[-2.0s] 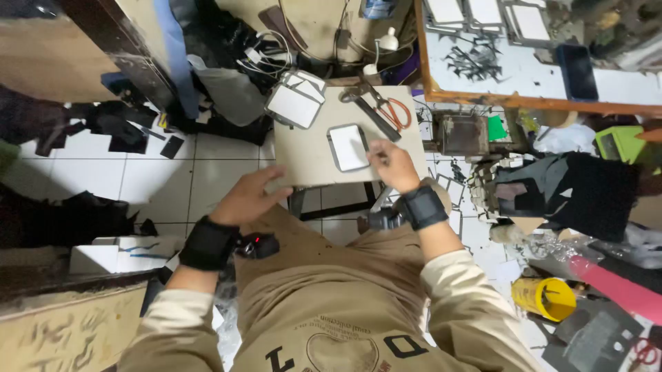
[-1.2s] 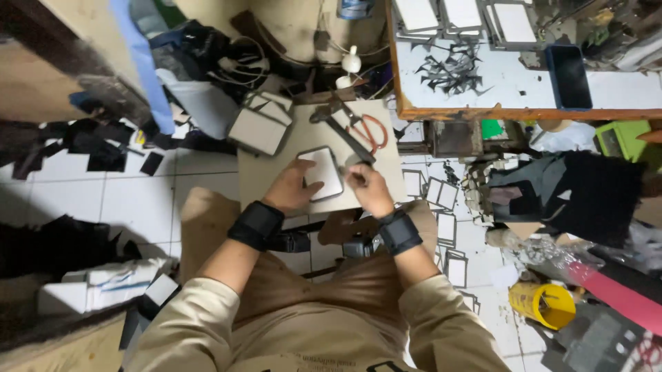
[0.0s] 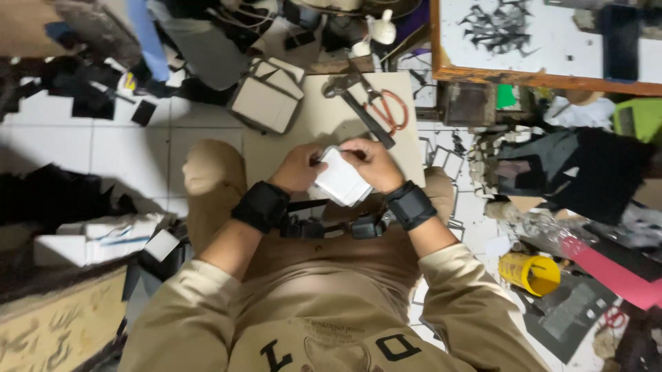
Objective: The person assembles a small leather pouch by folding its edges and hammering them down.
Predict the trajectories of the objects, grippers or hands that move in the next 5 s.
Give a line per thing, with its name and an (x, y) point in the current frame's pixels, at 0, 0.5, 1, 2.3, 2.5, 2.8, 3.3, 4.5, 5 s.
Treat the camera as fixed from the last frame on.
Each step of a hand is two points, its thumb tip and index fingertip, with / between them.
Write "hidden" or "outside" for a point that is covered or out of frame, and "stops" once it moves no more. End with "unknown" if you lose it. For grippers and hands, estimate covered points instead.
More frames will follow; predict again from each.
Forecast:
left hand: (326, 165)/(322, 158) (324, 168)/(321, 154) (331, 183)/(327, 159) (324, 187)/(325, 168) (324, 184)/(325, 169) (323, 186)/(323, 169) (321, 183)/(324, 168) (330, 177)/(319, 152) (331, 180)/(318, 142)
right hand: (343, 156)/(341, 150) (335, 157)/(334, 152) (337, 151)/(336, 148) (373, 52)/(362, 42) (372, 51)/(363, 41) (378, 85)/(370, 77) (387, 92)/(382, 85) (355, 160)/(351, 152) (334, 154)/(335, 147)

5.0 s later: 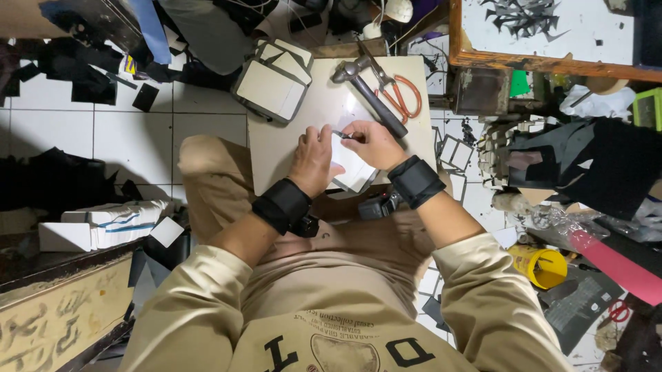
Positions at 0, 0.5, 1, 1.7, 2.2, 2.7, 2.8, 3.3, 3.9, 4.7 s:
white rectangular pouch piece with dark leather edges: (350, 163) (350, 166) (350, 171) (345, 164) (348, 166) (351, 164) (350, 166) (348, 163) (342, 167) (337, 169)
left hand: (340, 171)/(328, 131) (345, 172)/(337, 150) (342, 175)/(335, 157) (343, 173)/(339, 139) (343, 171)/(342, 142) (345, 173)/(346, 148) (344, 173)/(346, 148) (346, 172)/(351, 146) (344, 160)/(335, 145) (342, 167)/(336, 146)
right hand: (344, 143)/(345, 137) (348, 144)/(348, 137) (349, 146)/(343, 141) (353, 153)/(345, 143) (361, 158)/(352, 148) (369, 163)/(357, 151) (371, 167)/(357, 152) (375, 169)/(363, 155) (361, 160)/(366, 159) (351, 149)/(341, 140)

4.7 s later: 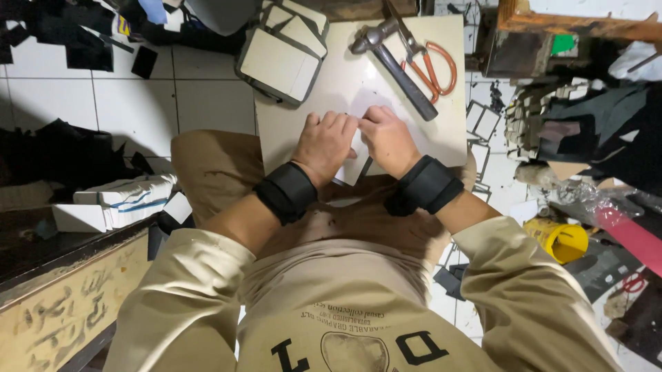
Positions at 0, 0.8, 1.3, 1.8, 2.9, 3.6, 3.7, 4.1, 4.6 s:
white rectangular pouch piece with dark leather edges: (350, 155) (352, 155) (347, 158) (358, 148) (355, 150) (350, 141) (352, 142) (351, 136) (353, 150)
left hand: (355, 153)/(349, 129) (350, 153)/(357, 121) (346, 146)/(355, 118) (346, 145)/(330, 128) (346, 153)/(348, 120) (347, 144)/(361, 128) (347, 144)/(362, 129) (349, 142)/(363, 127) (353, 128)/(359, 122)
right hand: (365, 133)/(355, 122) (380, 144)/(367, 129) (375, 146)/(376, 128) (358, 124)/(359, 122) (370, 141)/(361, 132) (373, 139)/(369, 133) (375, 139)/(372, 136) (381, 149)/(366, 133) (375, 143)/(375, 130)

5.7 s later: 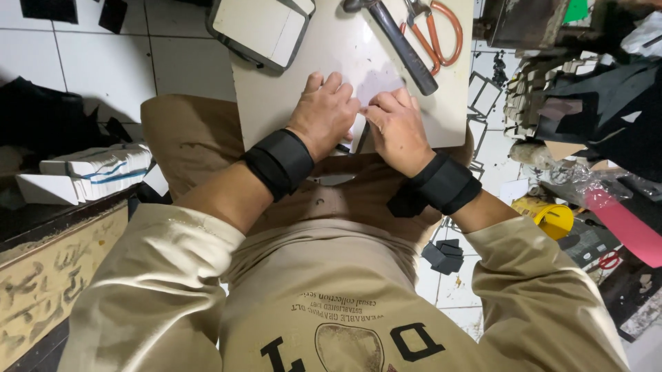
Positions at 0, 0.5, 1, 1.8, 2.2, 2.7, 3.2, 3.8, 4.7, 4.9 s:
white rectangular pouch piece with dark leather edges: (350, 126) (347, 129) (338, 130) (342, 133) (342, 128) (344, 103) (317, 89) stops
left hand: (348, 133)/(346, 111) (346, 135)/(347, 100) (346, 122)/(331, 108) (346, 117)/(341, 102) (339, 108)/(336, 104) (346, 114)/(339, 98) (338, 109)/(341, 89) (333, 113)/(334, 88) (340, 112)/(336, 98) (337, 108)/(335, 98)
right hand: (372, 123)/(361, 113) (377, 123)/(373, 102) (356, 106)/(350, 102) (364, 114)/(354, 103) (370, 122)/(355, 102) (363, 113)/(356, 99) (359, 109)/(356, 106) (353, 118)/(349, 110) (354, 110)/(355, 108) (352, 110)/(355, 107)

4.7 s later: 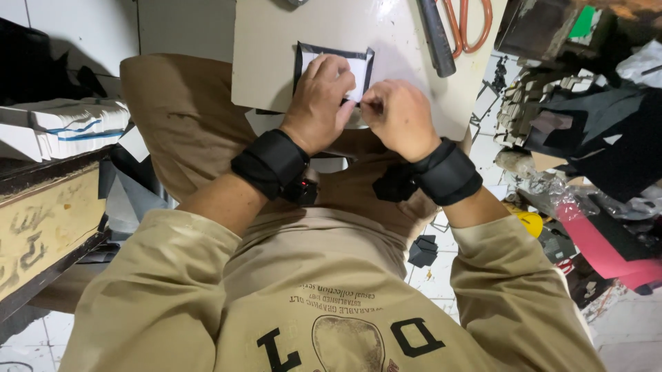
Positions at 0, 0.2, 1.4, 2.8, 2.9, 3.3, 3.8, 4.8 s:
white rectangular pouch piece with dark leather edges: (333, 74) (331, 75) (323, 81) (317, 72) (313, 72) (316, 70) (324, 61) (335, 65)
right hand: (365, 105)/(367, 103) (363, 104)/(366, 102) (361, 112)/(365, 105) (356, 115)/(359, 108) (358, 118)/(351, 104) (359, 111)/(349, 106) (359, 111)/(362, 104) (356, 102)/(364, 91)

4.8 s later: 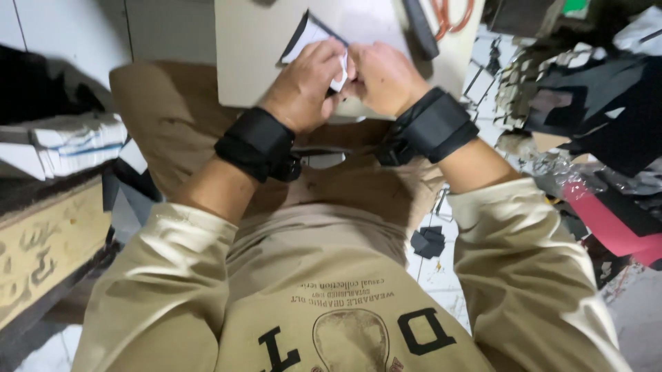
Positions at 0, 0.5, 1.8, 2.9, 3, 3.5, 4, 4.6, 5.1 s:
white rectangular pouch piece with dark leather edges: (316, 50) (327, 63) (320, 65) outside stops
dark-handled hammer: (418, 23) outside (366, 113) (458, 86) (454, 91) (421, 112) (399, 121) (456, 65) (440, 93)
cream rectangular work board: (345, 46) (345, 46) (345, 46) (332, 26) (335, 21) (333, 0) outside outside outside
left hand: (339, 93)/(337, 76) (340, 97)/(335, 82) (328, 86)/(330, 78) outside outside outside outside outside outside
right hand: (348, 88)/(355, 76) (394, 25)/outside (372, 122)/(383, 112) (433, 88)/(430, 86) (428, 97)/(423, 95) (397, 115)/(391, 113) (377, 122)/(368, 116) (423, 84)/(424, 79) (414, 108)/(416, 112)

